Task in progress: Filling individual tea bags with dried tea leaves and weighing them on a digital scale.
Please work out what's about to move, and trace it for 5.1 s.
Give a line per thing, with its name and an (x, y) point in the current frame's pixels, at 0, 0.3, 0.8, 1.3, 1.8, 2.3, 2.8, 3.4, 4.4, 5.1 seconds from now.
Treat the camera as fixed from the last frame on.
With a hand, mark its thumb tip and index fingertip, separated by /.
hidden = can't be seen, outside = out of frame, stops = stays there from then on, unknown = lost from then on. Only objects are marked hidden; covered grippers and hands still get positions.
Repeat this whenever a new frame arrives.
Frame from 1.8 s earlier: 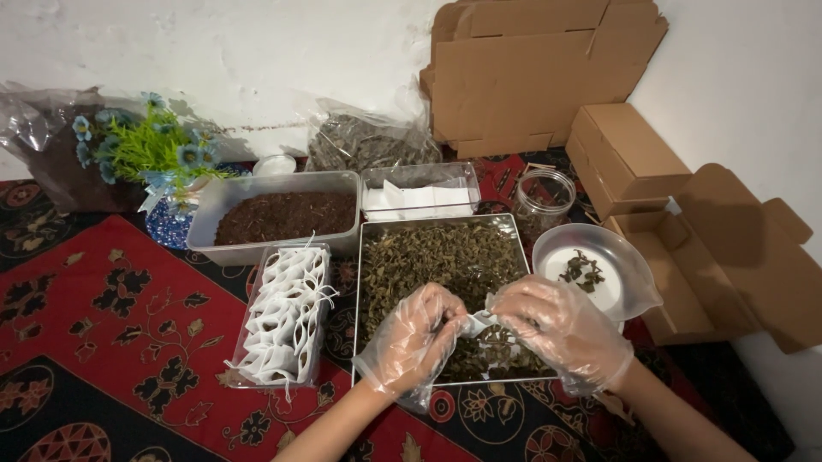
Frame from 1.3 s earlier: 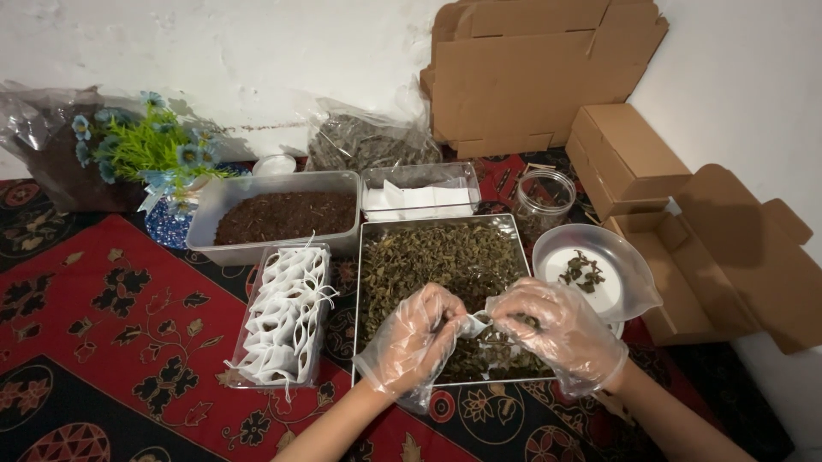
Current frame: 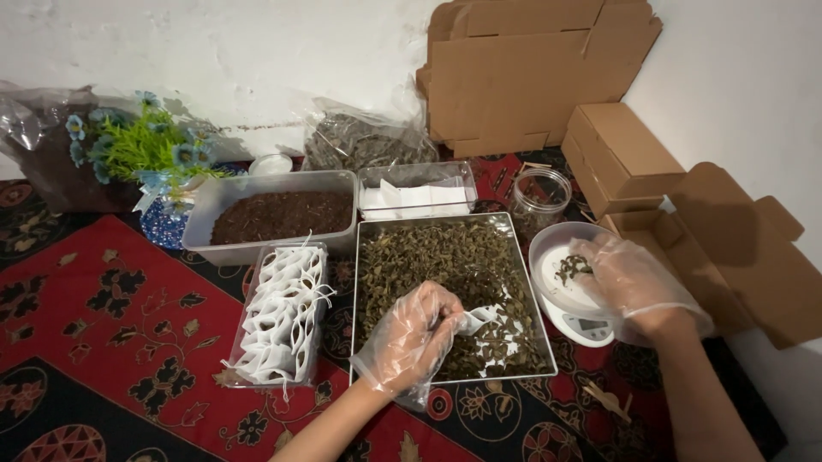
right hand: (584, 280)/(572, 244) (580, 273)/(555, 259) (563, 254)/(561, 251) (512, 306)/(505, 292) (500, 314)/(494, 301) (488, 319)/(486, 309) (489, 317)/(486, 312) (490, 318)/(480, 304) (486, 317)/(478, 313) (476, 332)/(478, 327)

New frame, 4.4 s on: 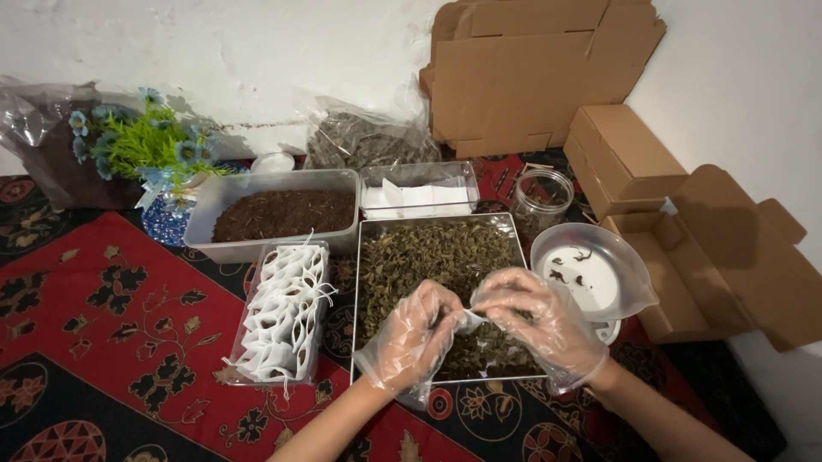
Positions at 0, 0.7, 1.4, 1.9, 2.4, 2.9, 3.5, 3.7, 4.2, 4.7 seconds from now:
right hand: (489, 316)/(481, 312) (478, 330)/(480, 326) (620, 300)/(571, 255) (575, 273)/(556, 263) (603, 296)/(558, 274) (607, 278)/(587, 236) (521, 315)/(514, 304) (509, 328)/(499, 318) (496, 327)/(492, 313) (500, 314)/(487, 296)

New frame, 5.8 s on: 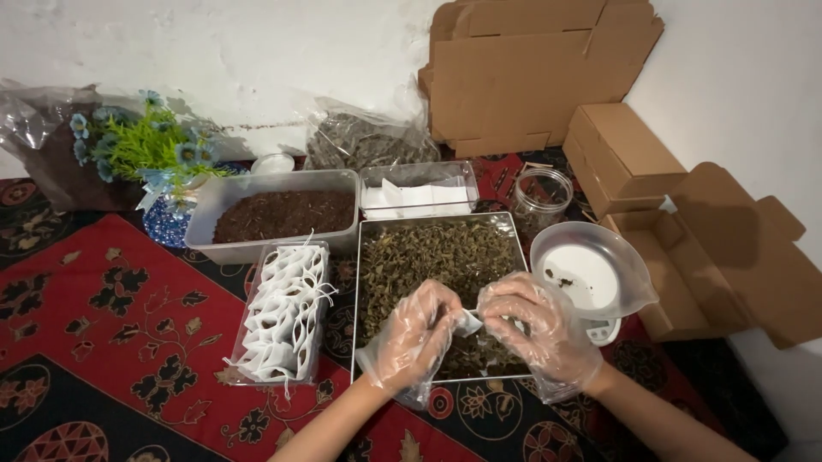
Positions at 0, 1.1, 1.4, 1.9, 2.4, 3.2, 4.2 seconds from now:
right hand: (483, 324)/(485, 314) (563, 298)/(580, 252) (579, 288)/(580, 242) (562, 271)/(552, 260) (494, 322)/(496, 313) (486, 326)/(483, 316) (481, 338)/(480, 329)

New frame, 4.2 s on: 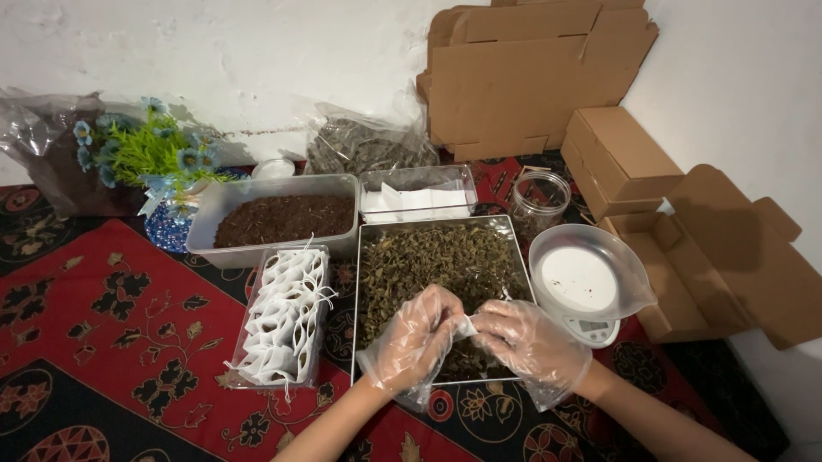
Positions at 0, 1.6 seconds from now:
white drawstring tea bag: (464, 326) (458, 308)
left hand: (456, 318)/(460, 322) (445, 302)/(448, 302)
right hand: (481, 340)/(480, 331) (489, 316)/(486, 312)

